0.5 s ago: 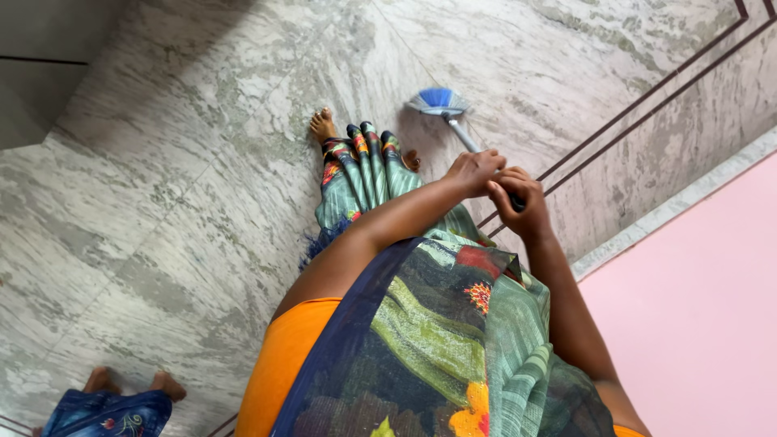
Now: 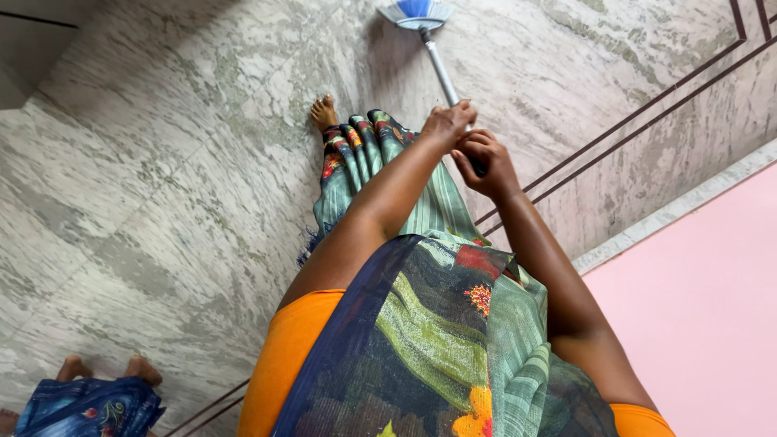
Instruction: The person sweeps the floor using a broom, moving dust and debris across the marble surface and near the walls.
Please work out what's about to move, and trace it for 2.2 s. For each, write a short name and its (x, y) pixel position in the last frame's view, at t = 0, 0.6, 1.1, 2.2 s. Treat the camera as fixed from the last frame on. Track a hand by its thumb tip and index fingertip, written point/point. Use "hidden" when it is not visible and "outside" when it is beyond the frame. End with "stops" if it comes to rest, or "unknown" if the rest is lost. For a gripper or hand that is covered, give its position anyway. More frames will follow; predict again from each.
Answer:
blue-bristled broom with gray handle: (438, 67) (426, 121) (490, 77) (616, 84)
left hand: (462, 129)/(469, 120) (470, 164)/(463, 154) (507, 144)/(513, 134) (580, 161)/(585, 153)
right hand: (452, 153)/(454, 155) (455, 170)/(454, 167) (500, 164)/(507, 167) (618, 158)/(613, 168)

